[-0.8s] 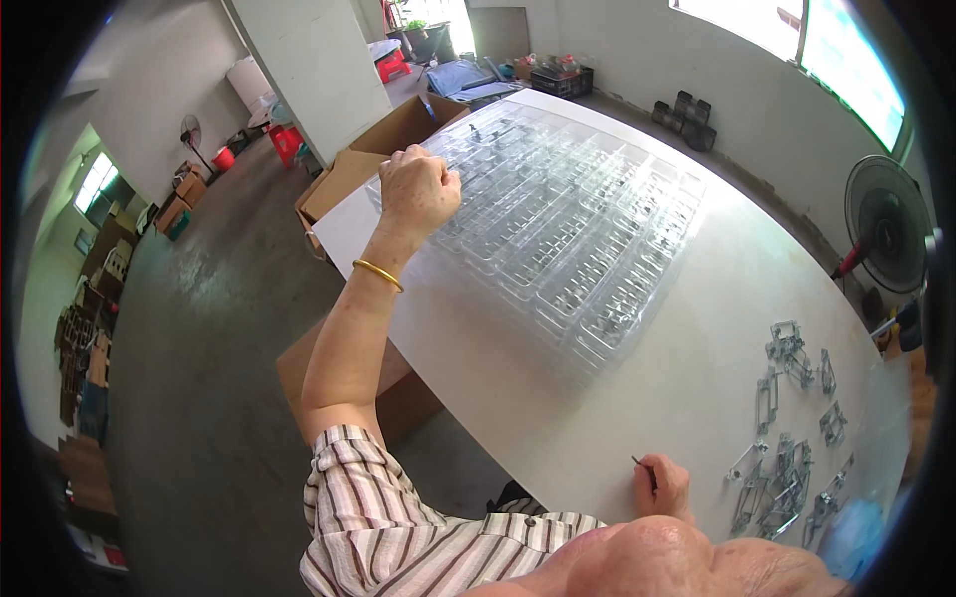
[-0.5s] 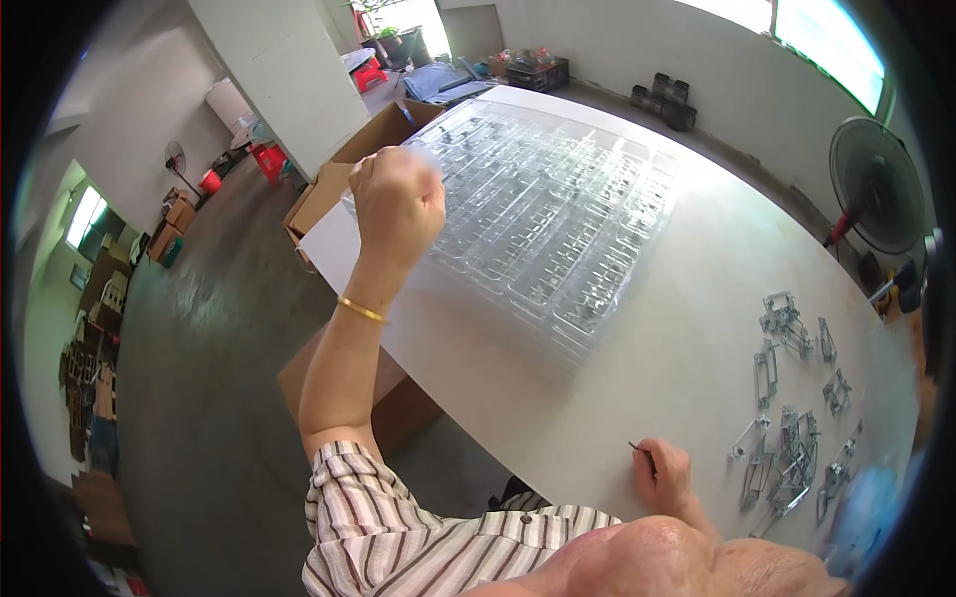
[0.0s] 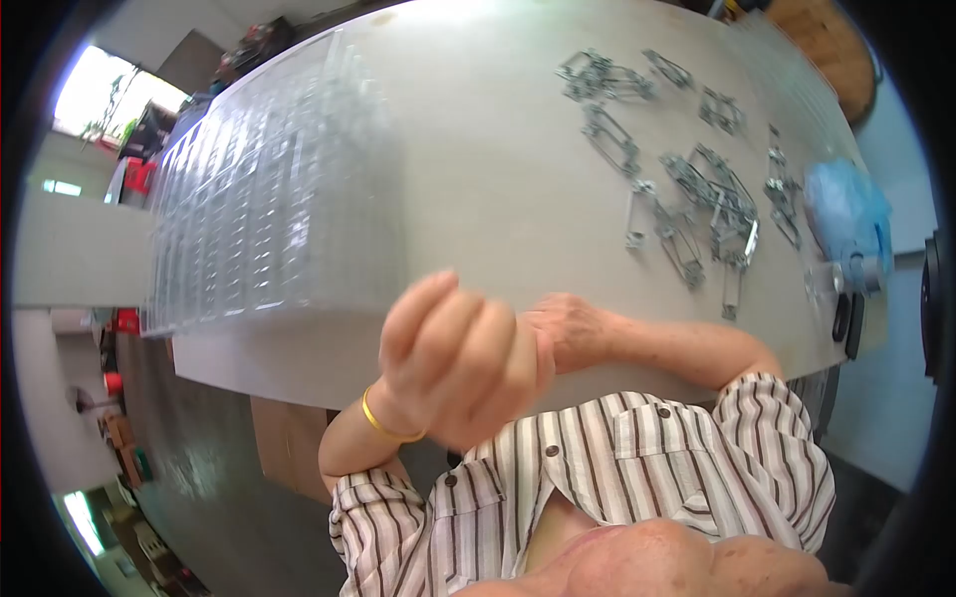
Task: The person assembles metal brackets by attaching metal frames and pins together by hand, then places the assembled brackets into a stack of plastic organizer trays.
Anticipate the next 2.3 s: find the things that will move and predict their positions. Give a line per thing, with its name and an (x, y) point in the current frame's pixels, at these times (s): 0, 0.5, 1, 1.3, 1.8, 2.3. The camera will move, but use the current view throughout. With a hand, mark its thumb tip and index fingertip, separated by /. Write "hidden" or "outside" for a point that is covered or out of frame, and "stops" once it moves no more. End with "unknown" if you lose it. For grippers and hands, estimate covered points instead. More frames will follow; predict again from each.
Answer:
metal bracket frame: (641, 215) (641, 215) (617, 201) (558, 189) (545, 197) (557, 210)
thin metal pin: (524, 315) (507, 342) (488, 373) (491, 369) (604, 158) (592, 171)
left hand: (530, 327)/(520, 330) (652, 233)/(635, 211) (628, 204)/(622, 203) (547, 184)/(549, 198) (520, 195)/(517, 207) (541, 190)/(543, 212)
right hand: (520, 346)/(526, 342) (519, 367)/(510, 362) (519, 368)/(504, 363) (518, 367)/(516, 360) (609, 172)/(612, 166) (593, 184)/(602, 177)

